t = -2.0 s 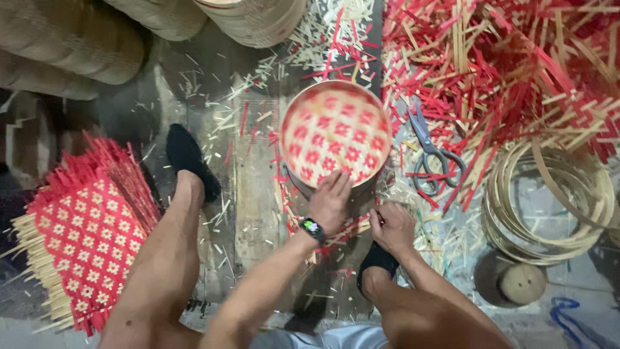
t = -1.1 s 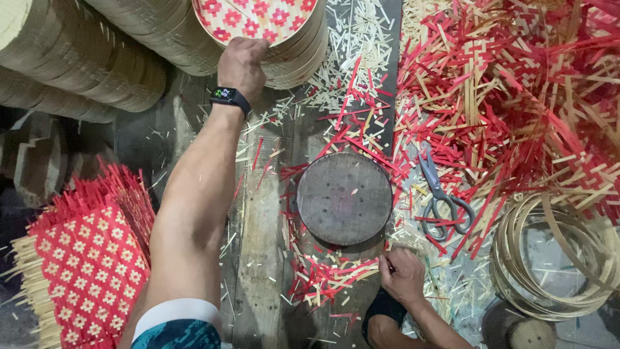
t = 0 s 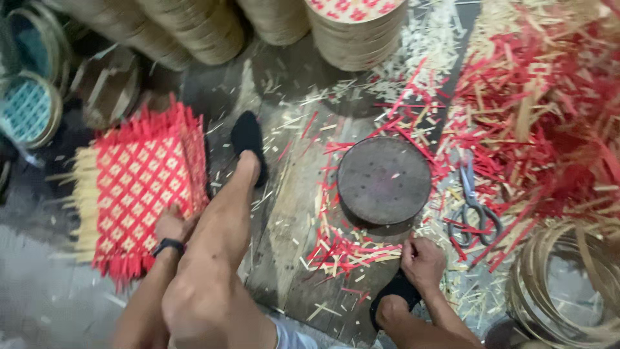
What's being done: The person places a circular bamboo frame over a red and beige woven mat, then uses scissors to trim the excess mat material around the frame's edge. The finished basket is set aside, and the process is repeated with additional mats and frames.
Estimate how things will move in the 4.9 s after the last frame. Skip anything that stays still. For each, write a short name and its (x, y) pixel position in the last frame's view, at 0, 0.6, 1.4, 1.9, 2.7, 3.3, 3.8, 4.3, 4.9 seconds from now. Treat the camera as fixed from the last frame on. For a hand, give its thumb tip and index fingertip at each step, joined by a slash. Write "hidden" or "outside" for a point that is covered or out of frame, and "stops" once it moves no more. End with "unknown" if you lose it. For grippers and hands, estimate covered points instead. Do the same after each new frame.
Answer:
red and beige woven mat: (138, 202) (130, 192) (396, 191) (394, 180) (382, 193) (390, 199) stops
thin bamboo hoop: hidden hidden hidden hidden hidden hidden (578, 263) (483, 223) (499, 281)
left hand: (202, 212)/(178, 207) (184, 201)/(177, 201) (342, 244)/(360, 226) (333, 172)/(326, 164) (315, 185)/(313, 178) (285, 151)/(276, 143) (422, 150)/(445, 160) (378, 136)/(376, 155) (403, 156)/(392, 174)
right hand: (407, 242)/(411, 246) (408, 235)/(413, 239) (444, 211)/(440, 196) (424, 204)/(427, 195) (438, 211)/(444, 209) outside outside (580, 164)/(525, 163) (587, 256)/(546, 251)

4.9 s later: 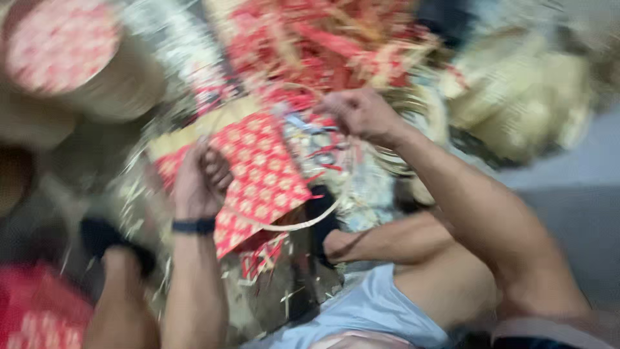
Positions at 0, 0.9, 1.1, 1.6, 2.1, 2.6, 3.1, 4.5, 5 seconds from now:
thin bamboo hoop: (279, 160) outside outside outside outside outside hidden hidden hidden
thin bamboo hoop: hidden hidden hidden hidden hidden hidden (279, 120) (238, 150) (263, 155)
wide bamboo hoop: hidden hidden hidden hidden hidden hidden (439, 37) (399, 104) (399, 104)
left hand: (200, 140)/(205, 158) (224, 176)/(231, 175) (209, 187)/(216, 185) (189, 187)/(196, 184) (194, 186)/(201, 185) (297, 142)/(299, 125) (206, 147)/(220, 147) (153, 160)/(165, 165) (173, 159)/(196, 165)
right hand: (329, 103)/(321, 119) outside (617, 268)/outside outside outside outside/(613, 117) (440, 107)/(438, 105) (283, 98)/(281, 119) (303, 110)/(296, 115)

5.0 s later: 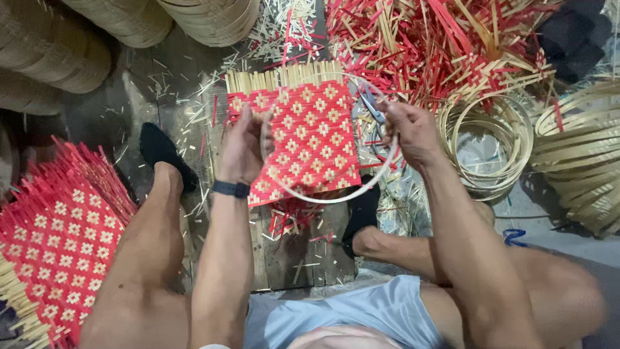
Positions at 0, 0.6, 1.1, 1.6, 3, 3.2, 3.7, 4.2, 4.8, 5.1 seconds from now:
thin bamboo hoop: (331, 138) (298, 143) (298, 151) (298, 149) (299, 148) (297, 150) (303, 155) (304, 153) (299, 161) (296, 160)
left hand: (249, 110)/(266, 124) (251, 149)/(247, 145) (249, 158)/(248, 139) (252, 155)/(248, 146) (254, 153)/(250, 152) (253, 154)/(249, 154) (291, 113)/(288, 112) (293, 110)/(288, 112) (294, 117)/(290, 122) (296, 114)/(290, 117)
right hand: (389, 108)/(378, 110) (342, 130)/(339, 117) (343, 139)/(343, 134) (341, 140)/(345, 137) (343, 142)/(346, 139) (341, 140)/(345, 137) (293, 196)/(282, 169) (285, 199)/(277, 178) (311, 117)/(310, 118) (317, 125)/(328, 118)

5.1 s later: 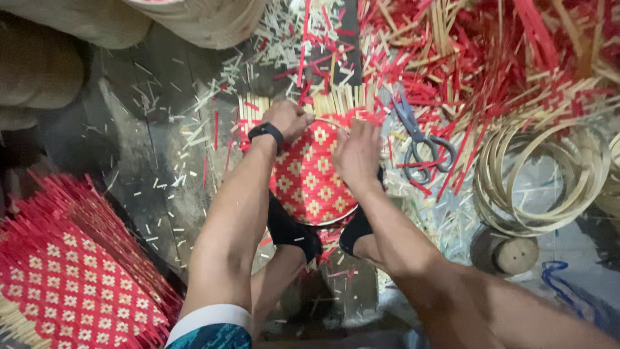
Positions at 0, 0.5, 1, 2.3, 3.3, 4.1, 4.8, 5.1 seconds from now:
red and beige woven mat: (312, 167) (316, 167) (315, 169) (310, 171) (312, 170) (311, 147) (305, 126) (316, 172)
thin bamboo hoop: (314, 172) (316, 172) (315, 172) (314, 171) (318, 168) (310, 146) (309, 137) hidden
left hand: (313, 116)/(306, 116) (313, 117)/(302, 116) (314, 117)/(305, 118) (260, 157)/(257, 157) (263, 156)/(261, 157) (244, 169)/(246, 171) (208, 155)/(224, 142) (237, 165)/(255, 162)
right hand: (340, 133)/(354, 123) (342, 119)/(348, 125) (338, 118)/(347, 126) (263, 148)/(283, 132) (263, 149)/(289, 147) (496, 158)/(509, 142) (405, 134)/(384, 130) (382, 131)/(368, 137)

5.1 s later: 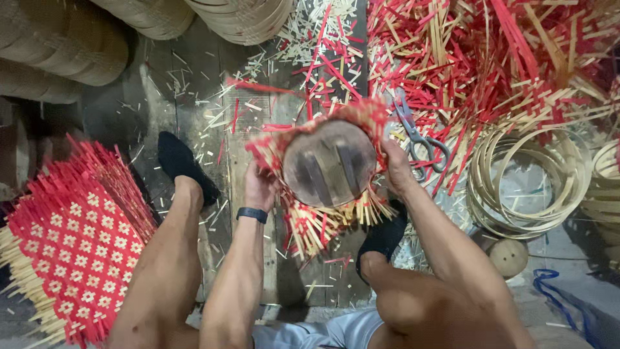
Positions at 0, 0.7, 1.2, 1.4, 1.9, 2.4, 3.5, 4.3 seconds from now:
red and beige woven mat: (325, 170) (332, 183) (333, 182) (329, 178) (320, 169) (323, 172) stops
round wooden mold: (328, 163) (335, 182) (335, 182) (332, 174) (324, 168) (326, 168) (323, 174) (325, 174)
gray metal scissors: (415, 136) (415, 136) (415, 136) (415, 136) (412, 155) (390, 160) (381, 148) (373, 141)
left hand: (252, 157)/(269, 157) (342, 148)/(325, 138) (336, 135)/(333, 128) (333, 145)/(318, 114) (340, 190)/(322, 145) (341, 191)/(324, 143) (323, 185)/(338, 157) (347, 167)/(305, 160)
right hand: (388, 133)/(375, 141) (352, 152)/(356, 151) (349, 153)/(360, 148) (377, 141)/(386, 140) (413, 181)/(421, 171) (384, 171)/(400, 160) (388, 156)/(403, 147) (384, 152)/(399, 138)

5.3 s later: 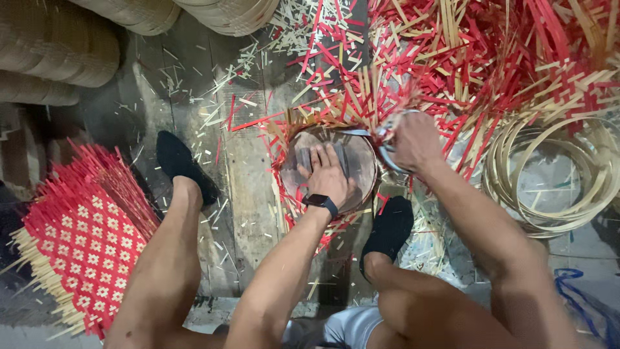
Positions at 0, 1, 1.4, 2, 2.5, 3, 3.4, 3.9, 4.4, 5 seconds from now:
gray metal scissors: (376, 135) (369, 127) (380, 132) (371, 123) (375, 131) (376, 132) (387, 138) (385, 137) (373, 140) (363, 140)
left hand: (351, 181)/(325, 144) (338, 180)/(342, 156) (339, 186)/(349, 167) (354, 183)/(318, 160) (354, 197)/(333, 164) (356, 171)/(298, 162) (354, 184)/(307, 153) (345, 198)/(318, 151) (333, 209)/(329, 157) (323, 211)/(333, 159)
right hand: (384, 141)/(404, 124) (387, 126)/(391, 118) (405, 137)/(413, 129) (400, 131)/(400, 120) (397, 135)/(402, 124) (403, 138)/(410, 136) (410, 137)/(412, 131) (402, 150)/(417, 137) (393, 159)/(405, 134) (382, 146)/(384, 124)

